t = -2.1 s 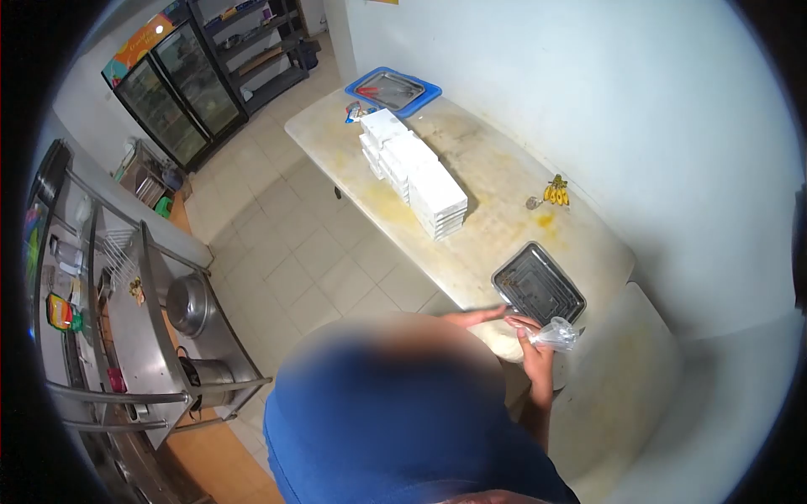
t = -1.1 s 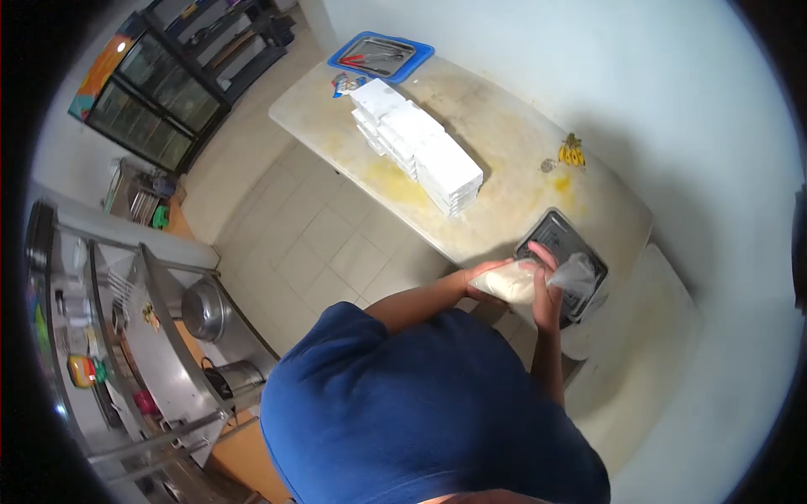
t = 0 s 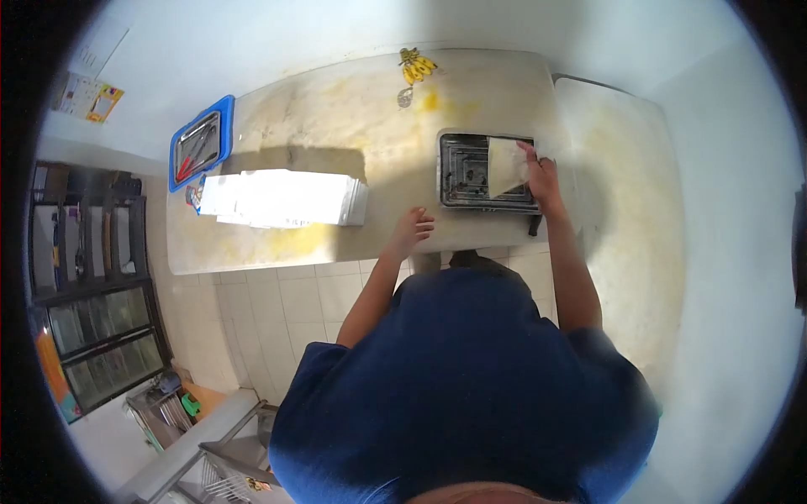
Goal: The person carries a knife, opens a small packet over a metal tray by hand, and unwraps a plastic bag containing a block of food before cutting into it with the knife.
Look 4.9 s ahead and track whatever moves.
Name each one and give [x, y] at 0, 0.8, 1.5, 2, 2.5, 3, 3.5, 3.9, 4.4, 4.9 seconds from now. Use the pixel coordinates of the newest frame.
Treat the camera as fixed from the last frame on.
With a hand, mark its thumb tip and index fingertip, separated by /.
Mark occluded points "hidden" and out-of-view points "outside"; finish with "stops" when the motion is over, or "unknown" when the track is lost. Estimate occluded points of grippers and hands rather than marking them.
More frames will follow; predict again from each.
white food block in clear plastic bag: [507, 168] [487, 134] [438, 215] [472, 166] [498, 166] [446, 207] [430, 215] [404, 232] [400, 252] [390, 258]
black-handled kitchen knife: [536, 220] [536, 220] [536, 220] [536, 220] [536, 220] [536, 220] [558, 195] [559, 205] [500, 239] [409, 280]
left hand: [421, 208]/[425, 208] [428, 175]/[425, 175] [414, 199]/[436, 187] [414, 196]/[433, 196] [465, 148]/[497, 145] [438, 197]/[455, 191] [416, 194]/[451, 196] [389, 212]/[420, 212] [384, 225]/[422, 235] [361, 224]/[425, 209]
right hand: [529, 148]/[516, 147] [493, 120]/[490, 121] [449, 200]/[439, 190] [492, 159]/[476, 154] [517, 154]/[508, 149] [538, 228]/[550, 229] [531, 226]/[543, 225] [539, 227]/[541, 230] [492, 264]/[492, 257] [437, 281]/[445, 282]

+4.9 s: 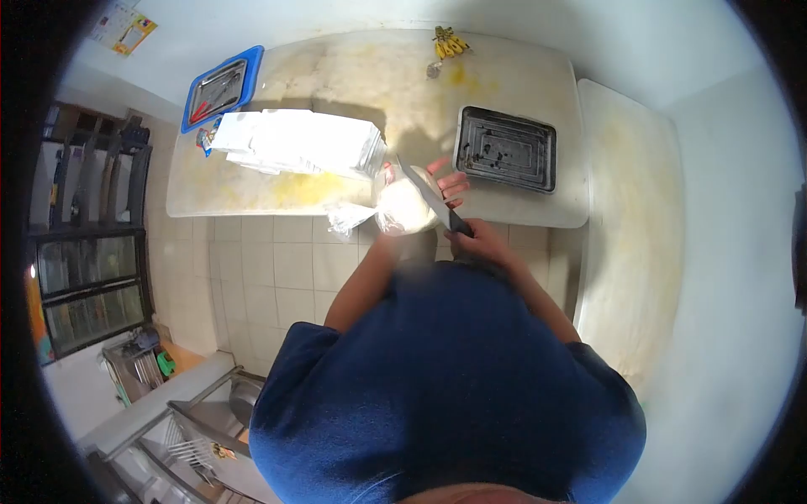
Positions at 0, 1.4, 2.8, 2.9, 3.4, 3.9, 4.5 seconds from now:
white food block in clear plastic bag: [405, 203] [462, 182] [467, 208] [468, 211] [471, 228] [456, 213] [442, 202]
black-handled kitchen knife: [435, 202] [569, 128] [542, 233] [539, 238] [560, 271] [501, 255] [457, 242]
left hand: [381, 164]/[447, 160] [438, 143]/[501, 142] [425, 181]/[464, 154] [427, 187]/[463, 160] [442, 204]/[479, 179] [430, 183]/[469, 163] [420, 169]/[456, 160]
right hand: [448, 236]/[456, 241] [498, 170]/[503, 172] [511, 226]/[519, 216] [513, 226]/[520, 216] [521, 228]/[525, 215] [498, 226]/[501, 210] [493, 212]/[495, 202]

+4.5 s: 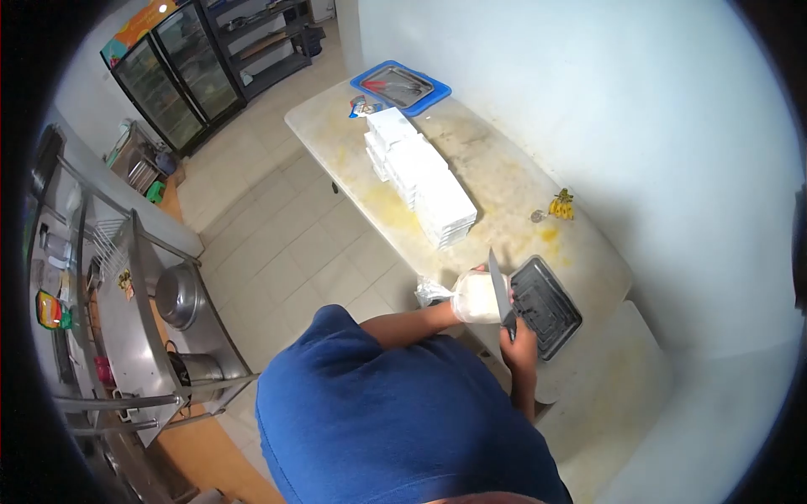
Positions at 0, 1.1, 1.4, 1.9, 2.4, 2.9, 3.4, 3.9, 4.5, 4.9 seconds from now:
white food block in clear plastic bag: [477, 297] [481, 292] [482, 296] [498, 312] [490, 309] [472, 309] [467, 298] [473, 305] [463, 305] [450, 301]
black-handled kitchen knife: [502, 296] [500, 295] [503, 300] [519, 319] [526, 307] [516, 297] [491, 297] [492, 313] [491, 303] [467, 292]
left hand: [483, 265]/[510, 279] [486, 262]/[511, 275] [487, 267]/[511, 278] [502, 281]/[528, 295] [492, 279]/[518, 293] [475, 280]/[501, 293] [474, 266]/[505, 275] [483, 276]/[509, 290] [474, 275]/[502, 289] [454, 272]/[484, 282]
right hand: [506, 328]/[511, 325] [503, 326]/[509, 327] [509, 331]/[517, 329] [519, 349]/[525, 345] [526, 336]/[533, 339] [505, 327]/[508, 334] [485, 332]/[491, 331] [489, 343]/[490, 345] [486, 336]/[483, 335] [472, 325]/[472, 327]

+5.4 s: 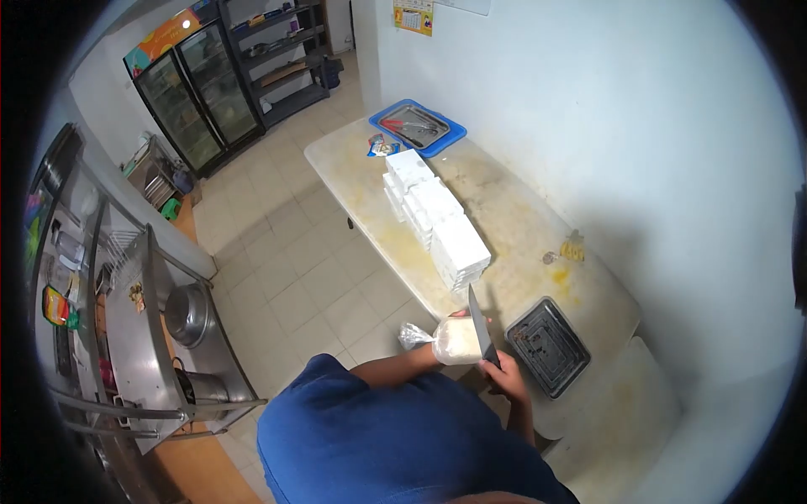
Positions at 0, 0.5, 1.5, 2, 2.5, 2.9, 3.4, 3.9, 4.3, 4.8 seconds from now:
white food block in clear plastic bag: [458, 340] [473, 346] [460, 349] [469, 349] [476, 346] [484, 338] [493, 326] [500, 332] [500, 334] [498, 350]
black-handled kitchen knife: [482, 328] [487, 346] [480, 347] [494, 347] [506, 349] [507, 358] [519, 351] [512, 351] [513, 351] [513, 366]
left hand: [462, 310]/[490, 320] [484, 318]/[511, 333] [465, 319]/[492, 328] [477, 323]/[502, 336] [486, 323]/[506, 336] [494, 309]/[516, 327] [506, 299]/[525, 321] [518, 313]/[534, 329] [520, 320]/[535, 331] [516, 327]/[534, 344]
right hand: [482, 363]/[485, 364] [490, 383]/[488, 375] [489, 374]/[492, 374] [495, 382]/[496, 384] [502, 382]/[501, 376] [504, 389]/[506, 375] [511, 385]/[517, 374] [505, 383]/[512, 375] [506, 386]/[514, 378] [508, 401]/[516, 393]

